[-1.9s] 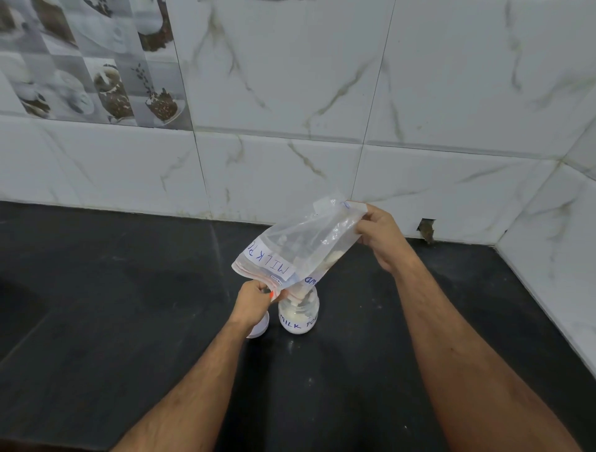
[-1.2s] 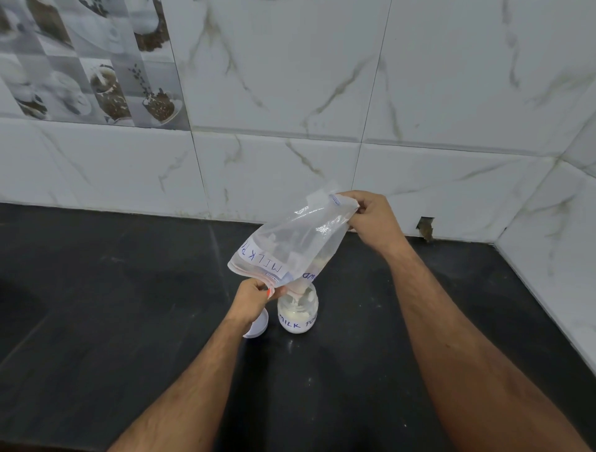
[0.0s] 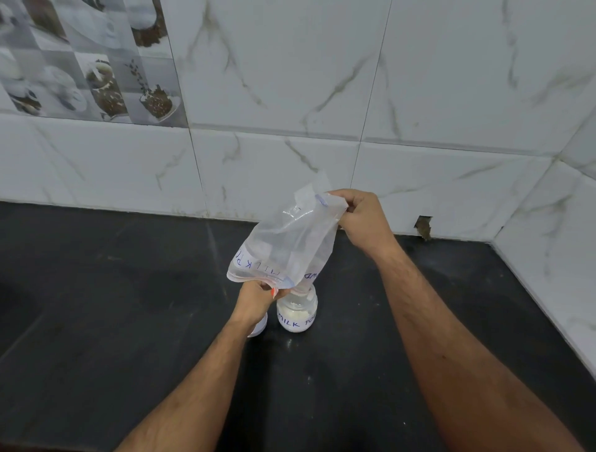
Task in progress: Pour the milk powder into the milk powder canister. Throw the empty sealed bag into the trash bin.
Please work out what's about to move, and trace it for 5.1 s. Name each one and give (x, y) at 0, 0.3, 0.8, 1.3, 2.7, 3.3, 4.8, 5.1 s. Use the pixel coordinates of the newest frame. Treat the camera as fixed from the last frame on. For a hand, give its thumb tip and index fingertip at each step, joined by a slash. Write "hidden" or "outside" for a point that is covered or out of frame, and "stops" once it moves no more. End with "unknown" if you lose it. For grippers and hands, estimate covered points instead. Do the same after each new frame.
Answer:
clear zip bag labeled milk powder: (291, 240) (295, 237) (293, 240) (311, 233) (336, 242) (357, 251) (409, 299) (410, 325)
left hand: (287, 289)/(287, 277) (288, 285)/(288, 275) (284, 285)/(282, 275) (293, 277)/(293, 270) (292, 242)/(302, 255) (310, 239)/(313, 238) (376, 239)/(374, 254) (373, 303)/(364, 299)
right hand: (324, 211)/(317, 199) (335, 206)/(327, 191) (334, 215)/(325, 207) (348, 216)/(376, 202) (362, 250)/(363, 248) (399, 256)/(395, 253) (446, 255)/(438, 255) (441, 286)/(436, 286)

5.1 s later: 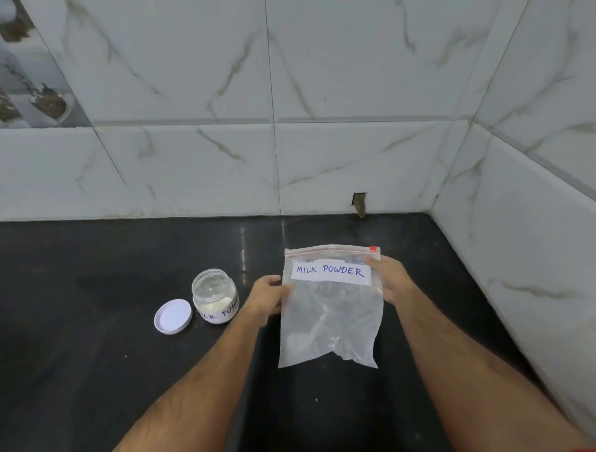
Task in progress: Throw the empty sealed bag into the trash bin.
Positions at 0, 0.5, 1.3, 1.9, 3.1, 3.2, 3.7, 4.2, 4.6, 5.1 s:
clear zip bag labeled milk powder: (332, 304) (336, 307) (332, 320) (336, 330) (342, 315) (341, 310) (339, 312) (340, 362) (402, 415) outside
left hand: (291, 287)/(288, 283) (298, 296)/(301, 287) (317, 330)/(303, 307) (311, 343)/(301, 318) (293, 310)/(291, 306) (293, 305)/(290, 303) (287, 298)/(288, 297) (282, 301)/(300, 311) (344, 364)/(347, 351) outside
right hand: (361, 261)/(359, 262) (372, 285)/(383, 275) (374, 364)/(382, 352) (402, 372)/(407, 368) (384, 305)/(383, 299) (384, 300)/(384, 296) (389, 296)/(390, 292) (412, 319)/(406, 318) (479, 366)/(467, 365) outside

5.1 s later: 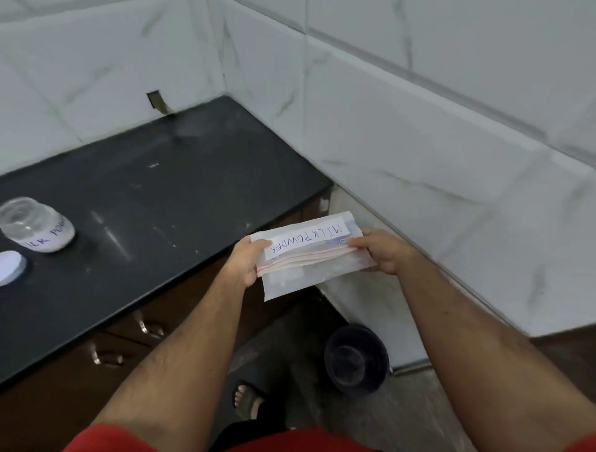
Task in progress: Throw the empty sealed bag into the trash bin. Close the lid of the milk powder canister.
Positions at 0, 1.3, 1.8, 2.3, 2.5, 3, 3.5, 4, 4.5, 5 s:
clear zip bag labeled milk powder: (312, 253) (372, 365) (357, 354) (356, 358) (356, 358) hidden hidden hidden hidden hidden
left hand: (270, 245)/(272, 240) (344, 363)/(335, 350) (355, 367)/(349, 356) (329, 340)/(323, 322) (307, 304)/(300, 282) (150, 252)/(136, 224) (17, 272)/outside (2, 262)/outside (19, 265)/outside (21, 271)/(0, 246)
right hand: (347, 245)/(345, 240) (394, 384)/(392, 374) (374, 371)/(377, 368) (347, 335)/(354, 323) (323, 299)/(331, 275) (200, 241)/(200, 205) (84, 243)/(85, 207) (62, 236)/(68, 201) (28, 253)/(56, 196) (16, 247)/(41, 204)

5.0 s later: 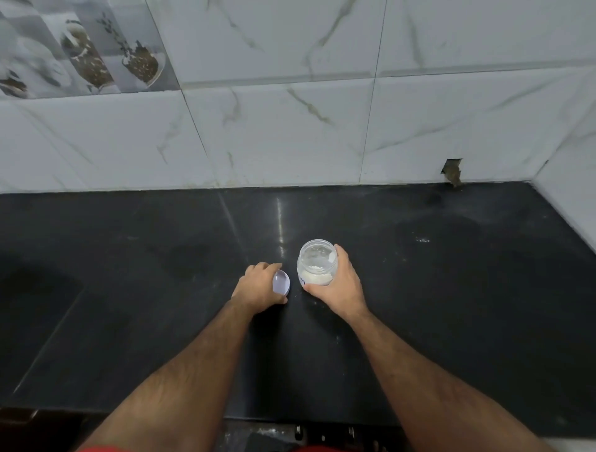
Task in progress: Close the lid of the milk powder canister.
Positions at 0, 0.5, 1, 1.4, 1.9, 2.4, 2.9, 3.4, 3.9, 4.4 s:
clear labeled milk powder jar: (318, 265) (352, 267) (372, 265) (367, 257) (370, 255) (367, 249) (377, 248) (373, 250) (380, 246) (380, 247)
round white jar lid: (279, 283) (303, 244) (353, 226) (364, 224) (362, 223) (357, 220) (369, 217) (371, 219) (379, 214) (382, 210)
left hand: (285, 299)/(278, 262) (305, 230)/(300, 226) (363, 226)/(337, 208) (371, 226)/(359, 211) (380, 212)/(368, 222) (376, 205)/(366, 230) (360, 217)/(347, 217) (396, 205)/(376, 213) (401, 205)/(381, 212) (405, 212)/(390, 203)
right hand: (302, 286)/(330, 248) (341, 285)/(358, 253) (365, 278)/(375, 246) (366, 277)/(367, 244) (363, 272)/(372, 233) (357, 267)/(369, 231) (370, 260)/(376, 237) (363, 264)/(373, 233) (368, 261)/(381, 231) (373, 264)/(383, 231)

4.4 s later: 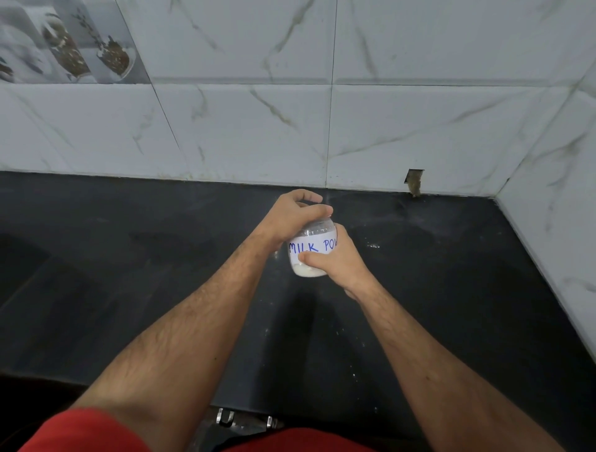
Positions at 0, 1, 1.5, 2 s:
clear labeled milk powder jar: (312, 245) (323, 285) (339, 255) (343, 244)
round white jar lid: (312, 209) (326, 255) (340, 232) (344, 226)
left hand: (330, 212)/(322, 204) (310, 266)/(315, 266) (330, 242)/(329, 232) (331, 238)/(329, 224)
right hand: (299, 260)/(318, 230) (314, 300)/(334, 270) (340, 271)/(350, 240) (349, 260)/(356, 227)

